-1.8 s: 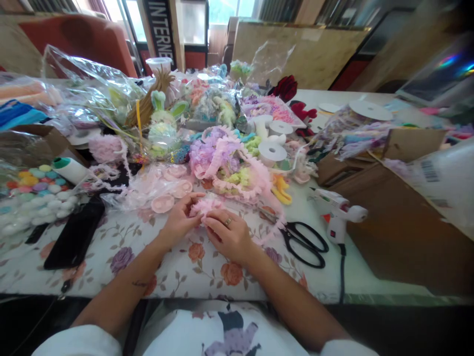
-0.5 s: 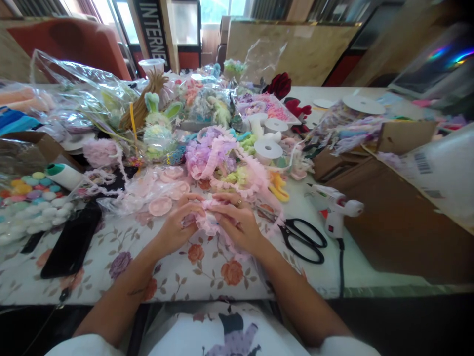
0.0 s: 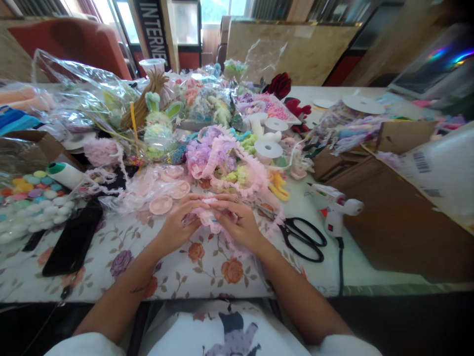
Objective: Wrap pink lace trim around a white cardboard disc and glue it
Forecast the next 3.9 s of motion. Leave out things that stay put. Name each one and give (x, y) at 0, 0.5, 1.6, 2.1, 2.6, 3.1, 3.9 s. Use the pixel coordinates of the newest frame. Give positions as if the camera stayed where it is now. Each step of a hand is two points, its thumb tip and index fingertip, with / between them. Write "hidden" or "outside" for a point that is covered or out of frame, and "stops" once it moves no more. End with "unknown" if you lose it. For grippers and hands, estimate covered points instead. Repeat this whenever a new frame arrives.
white cardboard disc with blue stripe: (210, 216) (208, 207) (196, 199) (197, 197) (207, 205) (206, 204) (204, 207)
pink lace trim: (212, 220) (221, 210) (218, 190) (218, 195) (222, 204) (222, 204) (216, 199)
white hot glue gun: (335, 205) (335, 205) (335, 205) (335, 205) (335, 205) (303, 212) (239, 227)
left hand: (205, 218)/(208, 208) (200, 210)/(203, 201) (184, 206)/(189, 195) (188, 204)/(188, 191) (195, 209)/(200, 198) (191, 208)/(199, 197) (192, 209)/(202, 199)
right hand: (215, 213)/(209, 206) (249, 210)/(244, 200) (206, 219)/(207, 199) (193, 249)/(189, 248) (328, 221)/(359, 223) unknown

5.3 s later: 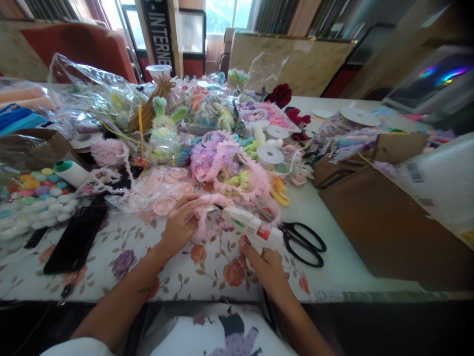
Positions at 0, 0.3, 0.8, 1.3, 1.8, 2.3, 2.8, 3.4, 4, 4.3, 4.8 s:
white cardboard disc with blue stripe: (211, 209) (212, 209) (210, 210) (211, 209) (210, 208) (206, 203) (206, 204) (207, 206) (207, 210) (210, 219) (211, 233)
pink lace trim: (221, 201) (221, 201) (221, 201) (222, 201) (221, 201) (226, 207) (227, 210) (225, 212) (212, 199) (214, 207) (220, 217)
white hot glue gun: (253, 228) (254, 232) (248, 228) (251, 230) (254, 231) (304, 228) (341, 212) (340, 216) stops
left hand: (197, 211)/(207, 202) (196, 211)/(207, 201) (196, 211)/(208, 202) (198, 211)/(208, 202) (197, 211)/(205, 202) (197, 209)/(195, 194) (197, 208)/(195, 193) (199, 209)/(200, 196) (200, 207)/(202, 195) (208, 218)/(208, 203) (211, 229)/(212, 212)

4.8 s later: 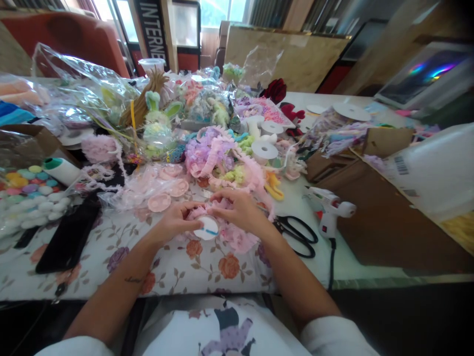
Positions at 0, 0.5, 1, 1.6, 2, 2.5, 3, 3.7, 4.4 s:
pink lace trim: (215, 212) (215, 213) (216, 216) (214, 215) (214, 214) (215, 214) (219, 219) stops
right hand: (209, 209)/(211, 203) (211, 210)/(211, 210) (210, 211)/(209, 211) (212, 210)/(212, 213) (213, 210)/(212, 213) (213, 211)/(212, 212) (215, 208)/(214, 211) (217, 212)/(218, 212) (214, 212)/(219, 216)

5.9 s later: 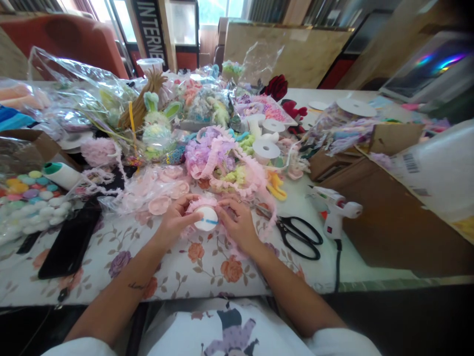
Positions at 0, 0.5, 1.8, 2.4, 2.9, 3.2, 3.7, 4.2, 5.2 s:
white cardboard disc with blue stripe: (206, 219) (206, 216) (208, 231) (207, 232) (207, 233) (206, 232) (208, 231) (209, 230) (208, 205)
pink lace trim: (212, 203) (212, 202) (216, 215) (217, 216) (218, 217) (218, 217) (220, 216) (221, 214) (228, 202)
left hand: (204, 214)/(199, 198) (204, 212)/(199, 196) (209, 219)/(211, 210) (205, 213)/(206, 212) (205, 213)/(208, 212) (203, 211)/(205, 211) (206, 215)/(211, 212) (210, 222)/(212, 211) (207, 195)/(207, 189)
right hand: (218, 206)/(216, 207) (209, 215)/(215, 203) (213, 225)/(211, 205) (209, 229)/(207, 203) (210, 230)/(207, 203) (210, 231)/(206, 203) (211, 228)/(209, 201) (210, 225)/(211, 198) unknown

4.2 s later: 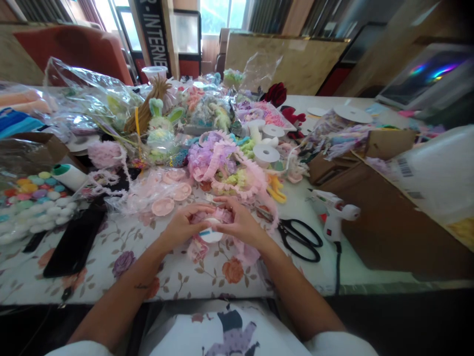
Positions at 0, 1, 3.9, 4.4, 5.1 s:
white cardboard disc with blue stripe: (211, 231) (210, 207) (208, 208) (207, 214) (205, 214)
pink lace trim: (222, 216) (230, 204) (230, 207) (229, 215) (231, 212)
left hand: (211, 223)/(214, 212) (209, 197)/(209, 192) (207, 199)/(208, 192) (206, 208)/(205, 196) (207, 207)/(203, 196)

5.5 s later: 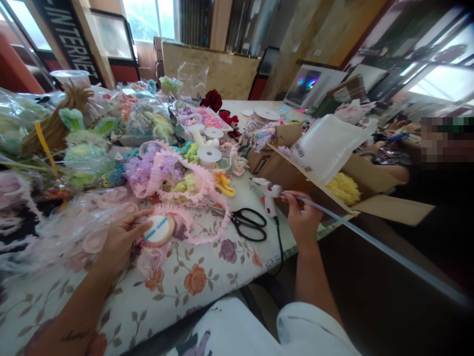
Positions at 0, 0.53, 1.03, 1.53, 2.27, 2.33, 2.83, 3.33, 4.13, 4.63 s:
white cardboard disc with blue stripe: (156, 229) (157, 230) (157, 230) (158, 231) (158, 231) (159, 230) (165, 234) (168, 235) (164, 227) (167, 232)
pink lace trim: (184, 219) (184, 219) (183, 220) (183, 221) (181, 219) (182, 220) (173, 216) (174, 218) (168, 216) (167, 220)
long translucent glue stick: (367, 240) (370, 233) (369, 254) (357, 259) (314, 225) stops
left hand: (154, 223)/(152, 211) (154, 223)/(153, 210) (156, 223)/(154, 211) (154, 224)/(153, 211) (153, 225)/(153, 213) (153, 224)/(153, 213) (159, 230)/(157, 219) (164, 234)/(159, 225) (158, 231)/(144, 218) (160, 233)/(159, 226)
right hand: (289, 194)/(286, 194) (282, 193)/(283, 196) (279, 191)/(284, 195) (276, 191)/(280, 190) (219, 224)/(216, 216) (203, 222)/(203, 210) (165, 238)/(166, 207) (170, 241)/(168, 207) (155, 260)/(154, 262) (180, 228)/(177, 224)

